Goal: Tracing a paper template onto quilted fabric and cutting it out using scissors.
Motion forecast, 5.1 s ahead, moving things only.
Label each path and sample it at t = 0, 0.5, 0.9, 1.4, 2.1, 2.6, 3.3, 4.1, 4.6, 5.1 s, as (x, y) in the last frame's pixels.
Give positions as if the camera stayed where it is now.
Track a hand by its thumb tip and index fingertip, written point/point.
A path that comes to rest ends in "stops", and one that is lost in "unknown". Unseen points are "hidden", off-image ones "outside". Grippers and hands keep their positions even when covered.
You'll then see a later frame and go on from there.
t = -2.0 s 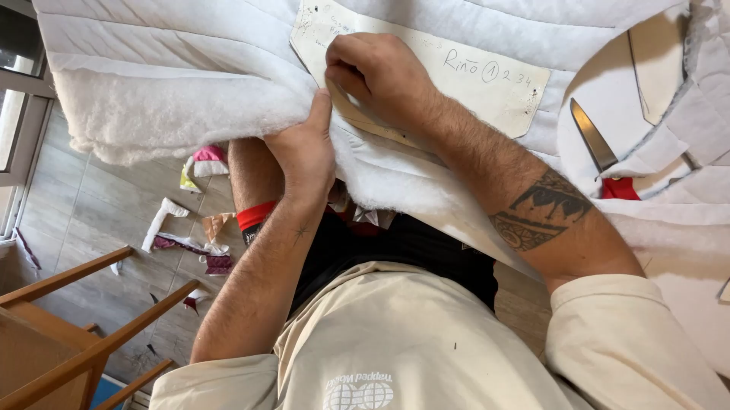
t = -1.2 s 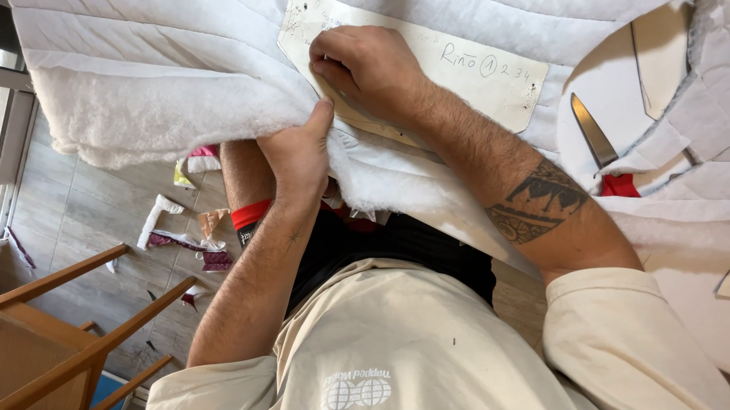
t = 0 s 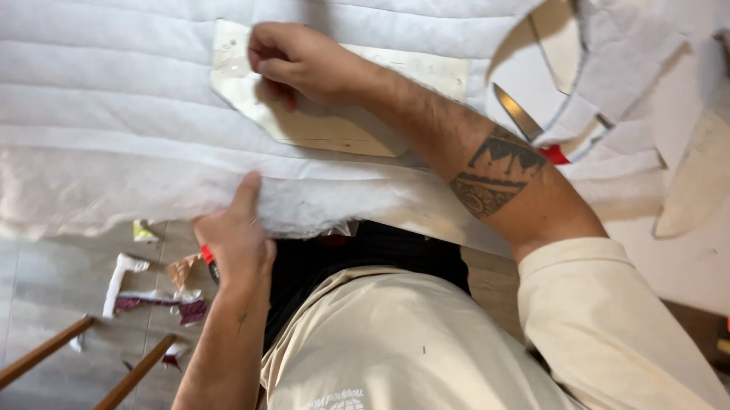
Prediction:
red-handled scissors: (542, 143) (542, 143) (542, 143) (544, 147) (586, 145) outside (488, 312) (466, 237) (472, 213) (475, 190)
cream paper template: (340, 105) (325, 89) stops
large white quilted fabric sheet: (194, 114) (301, 162) (254, 154) stops
left hand: (254, 169)/(232, 218) (274, 224)/(243, 218) (471, 233)/(496, 199) (479, 236)/(485, 210) (477, 240)/(485, 215) (473, 242)/(485, 217) (446, 194)/(446, 190) (451, 181)/(461, 176) (450, 196)/(459, 184) (448, 188)/(453, 180)
right hand: (264, 71)/(262, 71) (577, 158)/(575, 146) (566, 178)/(569, 168) (559, 181)/(569, 143) (604, 196)/(608, 150) outside (500, 377)/(475, 351) (446, 263)/(448, 278) (451, 239)/(455, 255) (451, 221)/(455, 236)

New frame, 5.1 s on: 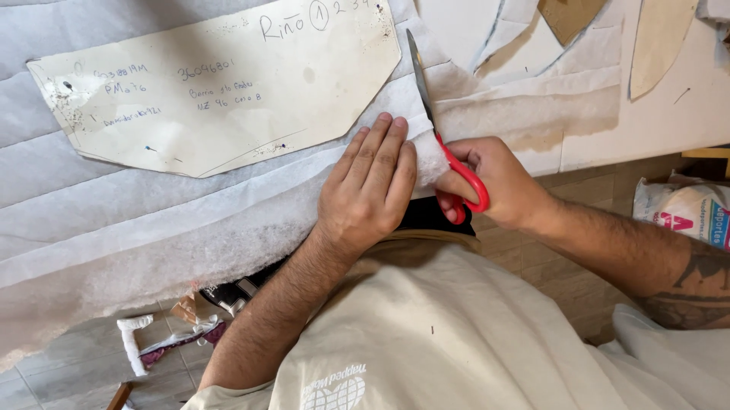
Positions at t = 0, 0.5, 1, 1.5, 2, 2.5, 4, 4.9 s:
red-handled scissors: (438, 137) (433, 124) (425, 83) (418, 61) (418, 54) (416, 34) outside outside
left hand: (411, 157)/(412, 143) (410, 153)/(410, 144) (411, 158)/(409, 148) (406, 155)/(407, 153) (406, 154)/(408, 151) (407, 151)/(409, 150) (402, 131)/(411, 142) (403, 135)/(410, 141)
right hand: (425, 180)/(435, 192) (419, 175)/(426, 180) (412, 126)/(419, 132) (407, 102)/(425, 122) (405, 96)/(413, 113) (409, 78)/(420, 95) outside outside

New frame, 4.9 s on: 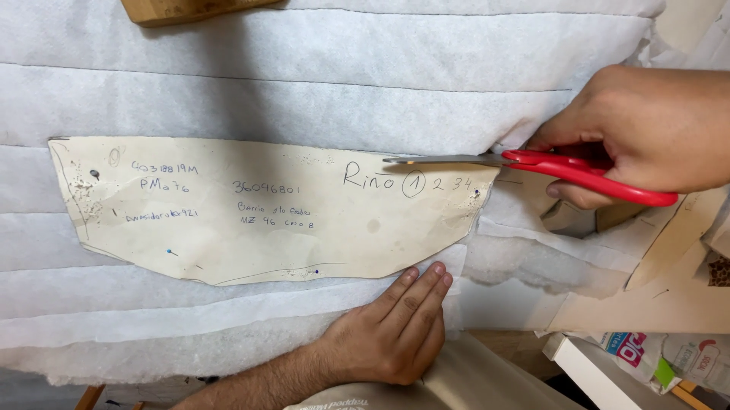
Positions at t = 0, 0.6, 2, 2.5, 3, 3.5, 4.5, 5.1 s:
red-handled scissors: (516, 159) (513, 166) (472, 145) (471, 144) (467, 147) (457, 145) (443, 149) (449, 148)
left hand: (437, 323)/(436, 311) (435, 324)/(433, 314) (384, 300)/(341, 240) (381, 295)/(343, 241) (381, 291)/(344, 245) (365, 276)/(314, 229) (258, 193)/(211, 134) (264, 195)/(217, 138)
right hand: (557, 194)/(534, 166) (553, 203)/(538, 177) (510, 181)/(494, 169) (506, 180)/(490, 163) (511, 185)/(487, 173) (497, 186)/(483, 172) (491, 193)/(483, 190) (481, 188)/(491, 182)

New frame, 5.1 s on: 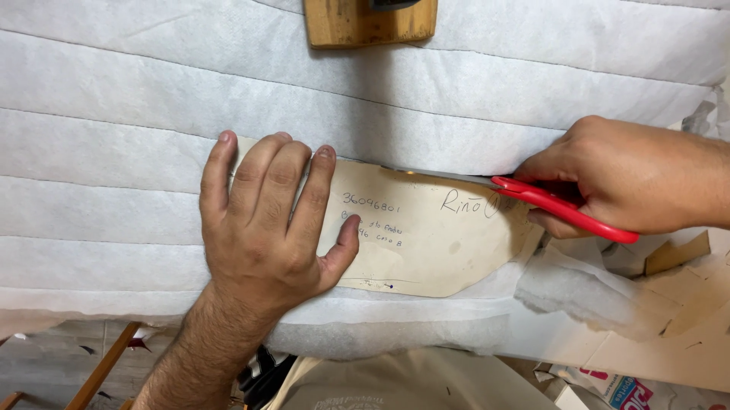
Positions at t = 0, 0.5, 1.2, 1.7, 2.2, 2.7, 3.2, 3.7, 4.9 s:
red-handled scissors: (505, 184) (490, 182) (477, 180) (483, 180) (472, 175) (437, 163) (414, 158) (388, 151) (440, 153)
left hand: (356, 208)/(327, 155) (347, 217)/(321, 174) (334, 222)/(325, 173) (331, 223)/(324, 169) (322, 220)/(317, 182) (315, 223)/(307, 207) (315, 224)/(308, 223) (311, 219)/(309, 226) (316, 203)/(307, 208)
right hand: (534, 223)/(543, 219) (534, 212)/(542, 232) (511, 217)/(520, 217) (507, 206)/(515, 218) (500, 200)/(477, 205) (471, 196)/(496, 195) (462, 181)/(474, 198) (419, 175)/(448, 180) (474, 190)/(479, 174)

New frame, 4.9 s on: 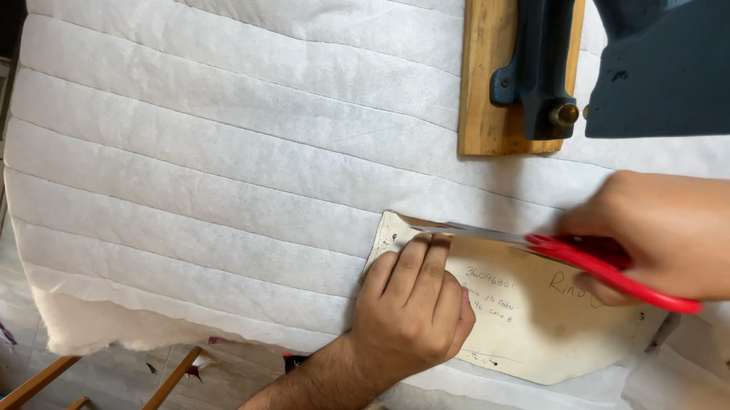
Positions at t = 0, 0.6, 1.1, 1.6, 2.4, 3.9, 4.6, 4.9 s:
red-handled scissors: (542, 245) outside outside outside outside outside outside (328, 406)
left hand: (456, 285)/(441, 286) outside/(299, 368) outside (395, 349)/(412, 258) outside/(293, 378) outside outside outside
right hand: (577, 285)/(582, 270) outside outside outside outside outside outside (301, 399)/outside

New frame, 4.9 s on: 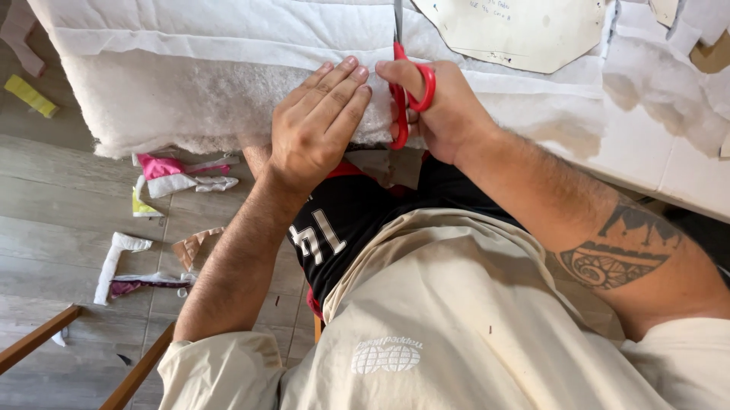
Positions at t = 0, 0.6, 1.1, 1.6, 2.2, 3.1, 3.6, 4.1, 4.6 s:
red-handled scissors: (400, 61) (401, 58) (401, 42) (401, 29) (415, 38) outside outside outside (679, 75)
cream paper template: (513, 27) (513, 27) (513, 27) (513, 27) (513, 27) outside outside outside outside
rectangular quilted fabric piece: hidden hidden hidden hidden hidden (510, 38) outside outside (524, 49)
left hand: (358, 87)/(370, 89) (354, 89)/(367, 94) (352, 91)/(365, 96) (355, 93)/(363, 98) (349, 86)/(359, 89) outside outside outside outside
right hand: (374, 65)/(384, 92) (371, 41)/(386, 67) (375, 15)/(384, 46) outside/(387, 14) (397, 36)/(397, 62) outside outside outside (685, 105)/(670, 102)

